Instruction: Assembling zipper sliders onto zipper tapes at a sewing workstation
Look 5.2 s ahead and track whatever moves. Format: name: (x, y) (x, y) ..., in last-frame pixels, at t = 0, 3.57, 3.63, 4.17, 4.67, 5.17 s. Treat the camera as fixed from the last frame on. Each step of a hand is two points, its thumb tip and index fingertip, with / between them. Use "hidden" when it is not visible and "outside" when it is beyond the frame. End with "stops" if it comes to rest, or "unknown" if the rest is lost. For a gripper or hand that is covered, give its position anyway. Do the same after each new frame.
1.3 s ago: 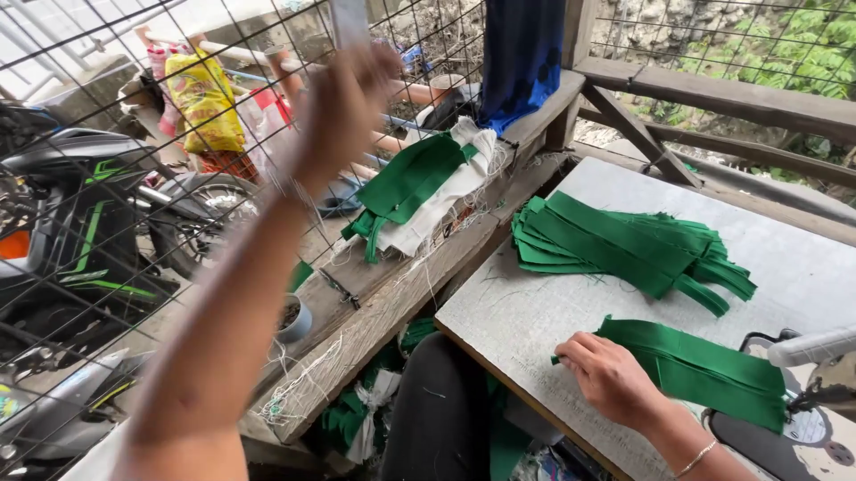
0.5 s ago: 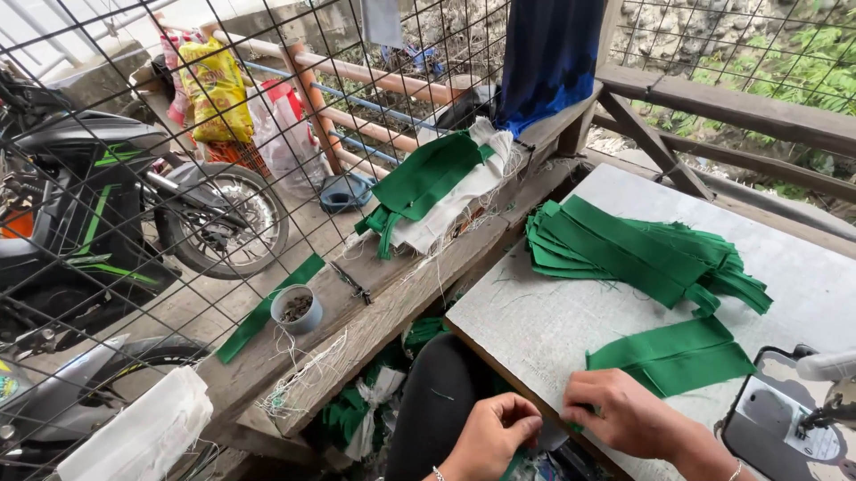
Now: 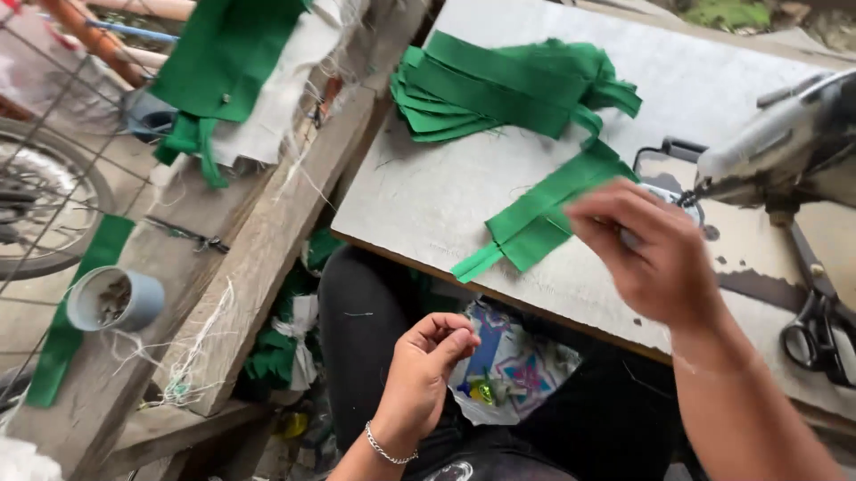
green fabric zipper panel: (551, 214) (552, 213) (552, 218) (526, 238) (529, 233) (513, 185)
left hand: (471, 337)/(470, 331) (502, 258)/(482, 239) (496, 264)/(483, 238) (506, 329)/(494, 335) (554, 343)/(549, 347) (538, 251)/(534, 241)
right hand: (562, 243)/(555, 238) (576, 280)/(572, 278) (577, 269)/(572, 265) (536, 226)/(531, 226) (534, 220)/(521, 218) (559, 237)/(560, 233)

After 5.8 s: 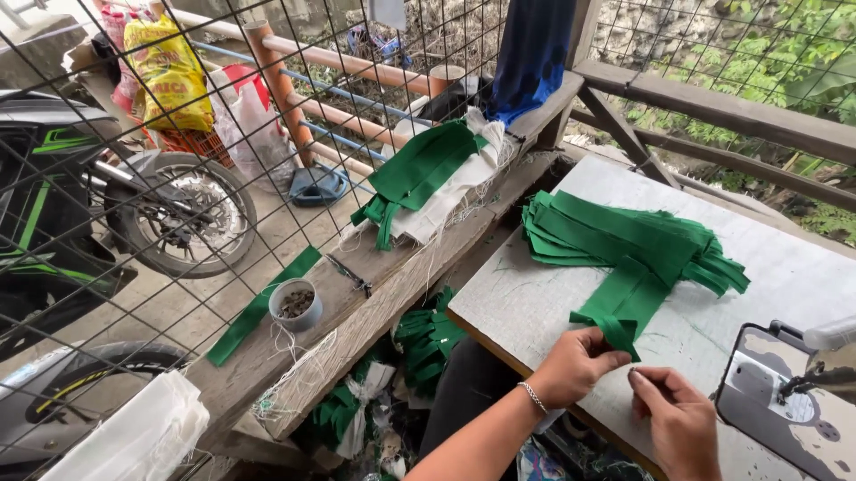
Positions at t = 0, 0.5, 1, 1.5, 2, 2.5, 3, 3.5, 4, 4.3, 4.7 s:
right hand: (631, 374)/(627, 376) (632, 375)/(631, 379) (635, 374)/(637, 372) (635, 376)/(637, 373) (635, 376)/(636, 374) (640, 371)/(637, 370) (650, 374)/(640, 376) (643, 372)/(635, 370) stops

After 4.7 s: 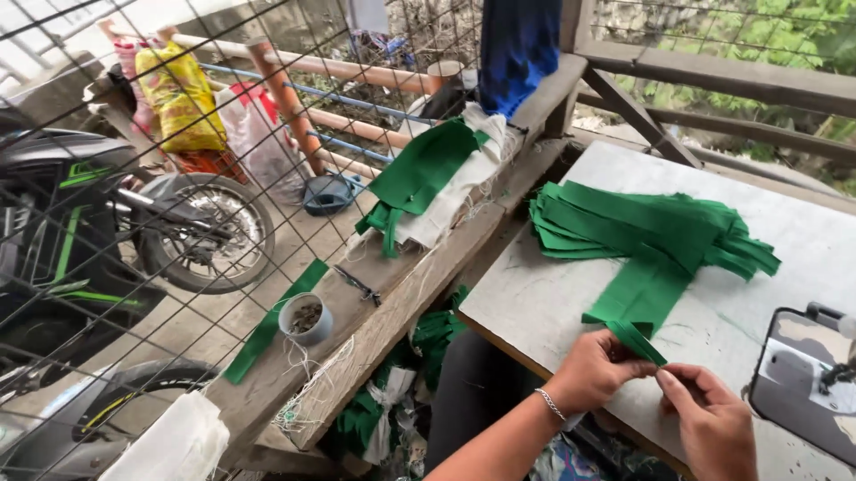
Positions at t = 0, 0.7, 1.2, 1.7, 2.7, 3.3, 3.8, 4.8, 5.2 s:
green fabric zipper panel: (639, 294) (641, 296) (643, 287) (642, 290) (650, 289) (654, 288) (656, 288) (643, 294) (643, 294)
left hand: (655, 370)/(653, 356) (655, 384)/(657, 367) (647, 366)/(636, 352) (647, 362)/(635, 350) (651, 370)/(640, 353) (639, 355)/(629, 339) (640, 354)/(631, 338) (671, 350)/(650, 348) (678, 353)/(652, 363)
right hand: (663, 375)/(660, 374) (667, 384)/(674, 397) (661, 371)/(657, 379) (664, 376)/(658, 383) (659, 364)/(667, 379) (656, 356)/(653, 364) (661, 357)/(657, 362) (676, 370)/(686, 349) (687, 366)/(687, 358)

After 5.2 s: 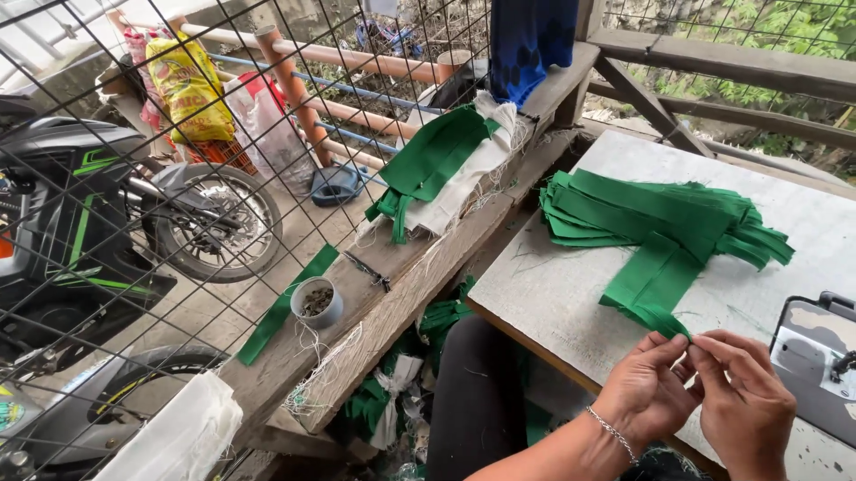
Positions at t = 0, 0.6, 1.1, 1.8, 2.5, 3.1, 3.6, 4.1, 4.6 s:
left hand: (686, 337)/(660, 347) (702, 357)/(686, 357) (695, 377)/(679, 361) (668, 345)/(654, 335) (701, 353)/(689, 348) (697, 357)/(693, 349) (699, 361)/(690, 352) (702, 364)/(695, 355) (701, 367)/(677, 363)
right hand: (696, 349)/(696, 341) (710, 365)/(713, 352) (700, 394)/(705, 387) (679, 352)/(676, 350) (700, 349)/(710, 352) (703, 366)/(706, 356) (706, 362)/(705, 368) (701, 367)/(700, 370) (704, 370)/(703, 372)

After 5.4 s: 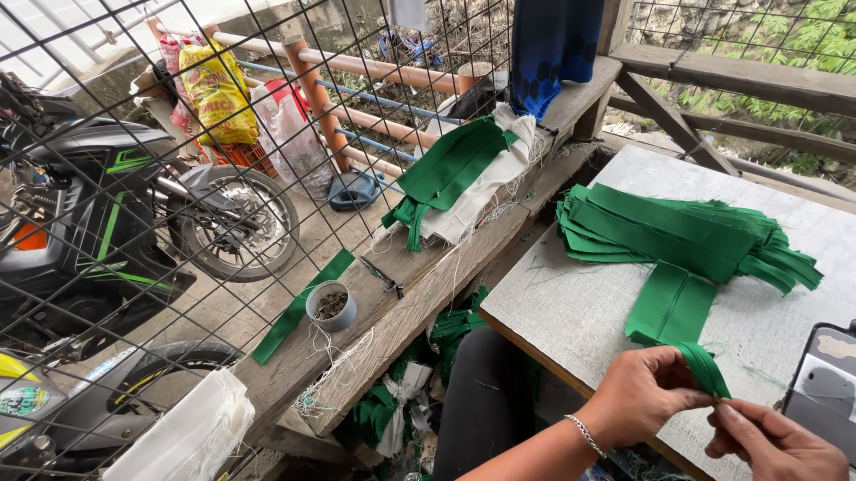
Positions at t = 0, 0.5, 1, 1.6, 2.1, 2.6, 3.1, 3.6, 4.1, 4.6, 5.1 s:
small metal zipper slider: hidden hidden hidden (671, 413) hidden hidden hidden hidden hidden (675, 395) (673, 393)
left hand: (715, 401)/(714, 380) (703, 401)/(671, 382) (678, 401)/(677, 396) (668, 410)/(664, 403) (662, 399)/(658, 392) (669, 407)/(662, 395) (674, 412)/(672, 402) (679, 412)/(684, 405) (668, 396)/(672, 391) stops
right hand: (719, 403)/(716, 402) (707, 399)/(696, 407) (681, 404)/(674, 418) (675, 403)/(672, 427) (660, 394)/(659, 380) (673, 388)/(670, 398) (682, 398)/(673, 412) (689, 409)/(692, 425) (681, 396)/(685, 419) (681, 394)/(674, 402) (681, 395)/(673, 400)

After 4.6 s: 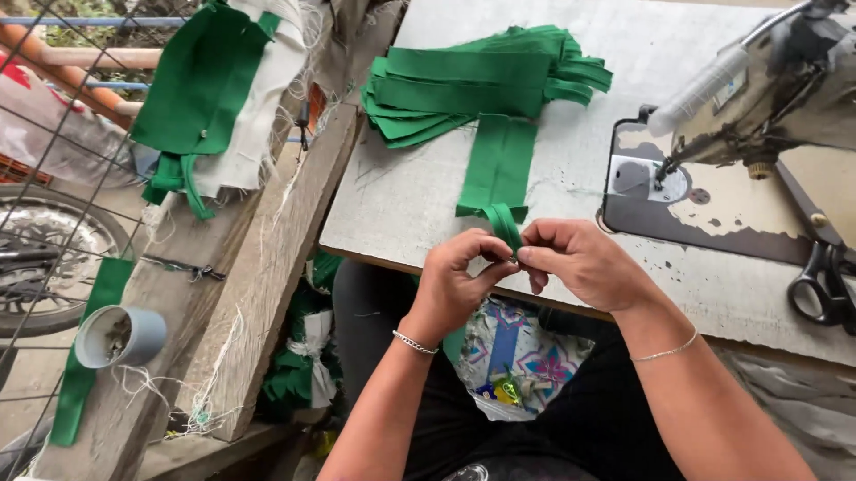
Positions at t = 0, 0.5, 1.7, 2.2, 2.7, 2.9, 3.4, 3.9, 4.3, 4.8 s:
green fabric zipper panel: (498, 170) (497, 167) (495, 170) (496, 175) (498, 181) (497, 184) (494, 184) (495, 182) (491, 186) (495, 192)
small metal zipper slider: (515, 259) (513, 258) (500, 254) (499, 257) (497, 261) (499, 264) (495, 268) (489, 262) (490, 267) hidden
left hand: (519, 265)/(513, 257) (514, 264)/(510, 256) (499, 258)/(493, 250) (499, 261)/(488, 257) (498, 262)/(487, 261) (498, 267)/(490, 261) (495, 271)/(488, 265) (490, 267)/(482, 260) (489, 271)/(481, 267) (496, 277)/(490, 280)
right hand: (521, 254)/(518, 265) (522, 255)/(517, 263) (509, 249)/(502, 255) (510, 254)/(505, 261) (510, 257)/(512, 263) (513, 261)/(511, 267) (504, 264)/(506, 271) (500, 260)/(504, 267) (498, 266)/(507, 282) (509, 271)/(513, 287)

